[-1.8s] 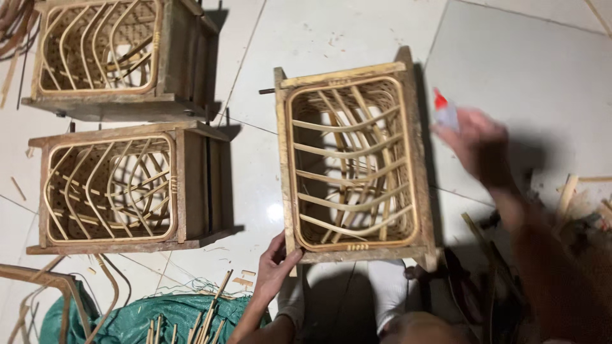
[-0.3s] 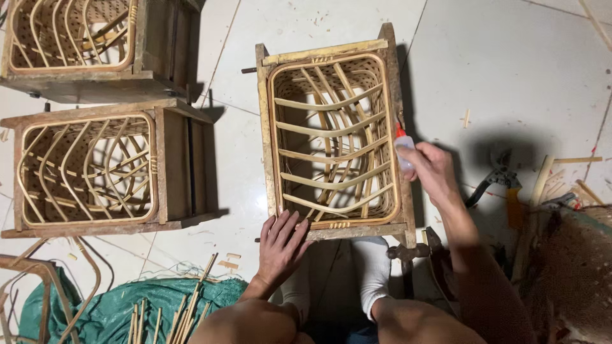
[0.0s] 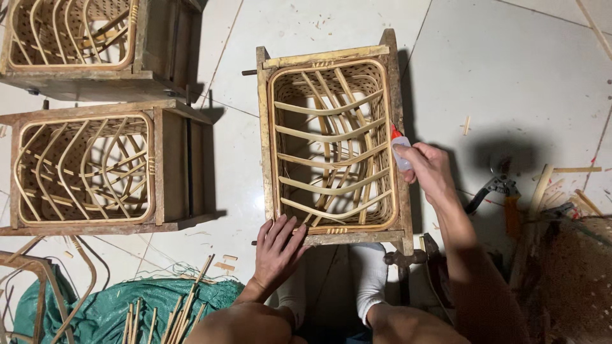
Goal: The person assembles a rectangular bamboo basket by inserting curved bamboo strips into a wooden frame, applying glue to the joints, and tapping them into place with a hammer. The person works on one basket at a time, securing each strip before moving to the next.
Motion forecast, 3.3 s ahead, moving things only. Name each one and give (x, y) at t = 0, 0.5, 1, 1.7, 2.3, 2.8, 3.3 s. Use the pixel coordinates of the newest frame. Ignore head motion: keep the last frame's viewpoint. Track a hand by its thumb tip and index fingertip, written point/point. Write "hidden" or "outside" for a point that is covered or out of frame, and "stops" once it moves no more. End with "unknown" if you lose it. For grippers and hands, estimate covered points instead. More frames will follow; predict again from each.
small glue bottle with red nozzle: (401, 150) (430, 201) (432, 248) (452, 231) (461, 149) (453, 116) (381, 74)
left hand: (306, 245)/(303, 226) (304, 246)/(303, 225) (301, 248)/(307, 226) (303, 251)/(305, 230) (259, 325)/(256, 313) (261, 315)/(259, 308) (261, 302)/(262, 300)
right hand: (400, 152)/(400, 159) (430, 210)/(425, 209) (421, 269)/(426, 250) (439, 249)/(445, 232) (437, 151)/(453, 152) (434, 131)/(452, 117) (374, 77)/(369, 57)

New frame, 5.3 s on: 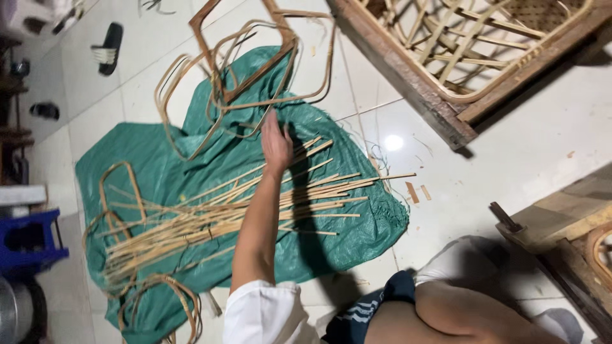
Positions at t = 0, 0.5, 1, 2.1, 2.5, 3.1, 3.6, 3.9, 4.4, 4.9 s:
bent rattan rim with wrapped bindings: (273, 101) hidden hidden outside outside (604, 286) outside outside outside outside

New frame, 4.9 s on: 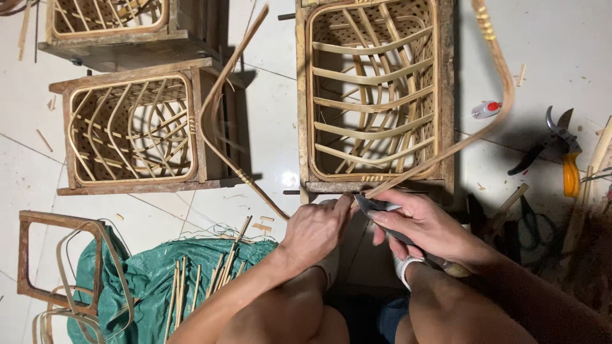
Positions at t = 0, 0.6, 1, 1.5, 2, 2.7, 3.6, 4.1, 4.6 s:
bent rattan rim with wrapped bindings: (363, 197) (363, 217) (361, 213) (370, 208) (364, 208) (348, 213) (368, 224) (196, 232) (223, 234)
dark-bladed knife with wooden handle: (406, 235) (435, 240) (431, 247) (427, 241) (416, 243) (433, 248) hidden hidden hidden
left hand: (348, 212)/(343, 201) (322, 234)/(336, 212) (319, 229)/(332, 211) (360, 222)/(363, 195) (342, 227)/(359, 193) (325, 227)/(341, 197) (337, 232)/(358, 210) (209, 232)/(196, 216) (354, 227)/(359, 208)
right hand: (379, 216)/(363, 204) (412, 213)/(398, 218) (403, 219)/(385, 205) (404, 213)/(386, 194) (396, 222)/(377, 212) (403, 223)/(386, 210) (417, 231)/(411, 217) (420, 198)/(418, 187) (408, 197)/(403, 184)

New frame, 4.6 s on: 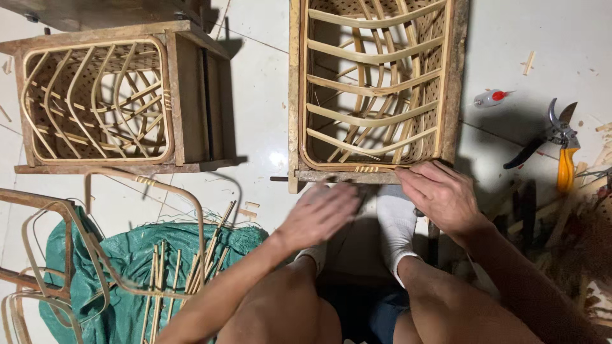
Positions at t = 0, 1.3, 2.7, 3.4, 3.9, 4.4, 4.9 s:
small glue bottle with red nozzle: (491, 98) (491, 98) (491, 98) (501, 153) (449, 172) (443, 170) (434, 169)
left hand: (345, 216)/(352, 197) (380, 206)/(368, 196) (381, 202)/(379, 188) (380, 199)/(377, 186) (378, 200)/(375, 190) stops
right hand: (404, 186)/(400, 173) (401, 180)/(395, 167) (497, 131)/(502, 122) (479, 171)/(487, 142) (451, 188)/(455, 162) (452, 188)/(449, 158) (444, 191)/(443, 159)

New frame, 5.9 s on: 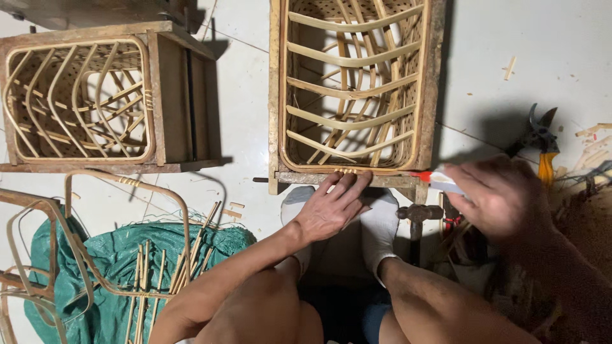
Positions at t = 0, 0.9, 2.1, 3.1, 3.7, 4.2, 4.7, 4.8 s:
small glue bottle with red nozzle: (443, 181) (461, 169) (452, 113) stops
dark-bladed knife with wooden handle: hidden hidden hidden (526, 236) (406, 212) (409, 205) (410, 192) (412, 198)
right hand: (450, 199)/(449, 171) (455, 180)/(460, 161) (405, 185)/(396, 166) (509, 246)/(524, 241) (409, 240)/(412, 214) (410, 238)/(413, 215) (413, 229)/(413, 202) (416, 225)/(416, 199)

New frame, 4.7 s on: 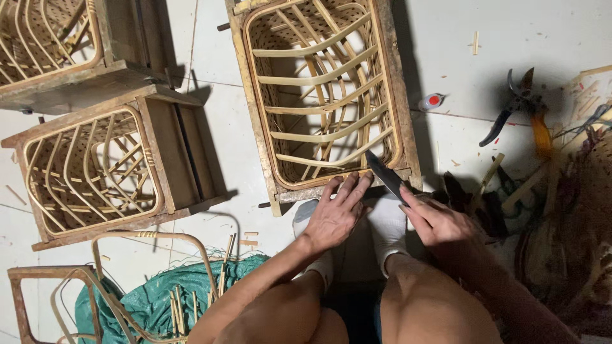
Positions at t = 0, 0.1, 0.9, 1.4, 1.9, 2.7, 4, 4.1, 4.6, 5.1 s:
bamboo basket in wooden frame: (320, 91) (320, 91) (320, 91) (320, 91) (320, 91) (320, 91) (320, 91) (320, 91) (329, 106) (329, 90)
dark-bladed knife with wooden handle: (400, 190) (402, 195) (509, 186) (516, 178) hidden hidden hidden hidden hidden hidden
left hand: (365, 213)/(360, 197) (365, 213)/(356, 201) (366, 215)/(351, 210) (379, 207)/(381, 187) (373, 207)/(379, 187) (372, 209)/(372, 197) (278, 226)/(267, 213) (280, 223)/(268, 207) (292, 176)/(268, 157) (289, 168)/(268, 150)
right hand: (410, 225)/(405, 199) (412, 221)/(407, 196) (499, 218)/(512, 195) (473, 195)/(478, 181) (408, 162)/(394, 142) (420, 169)/(394, 159) (403, 189)/(385, 171) (401, 191)/(387, 175) (390, 200)/(407, 152) (418, 155)/(421, 135)

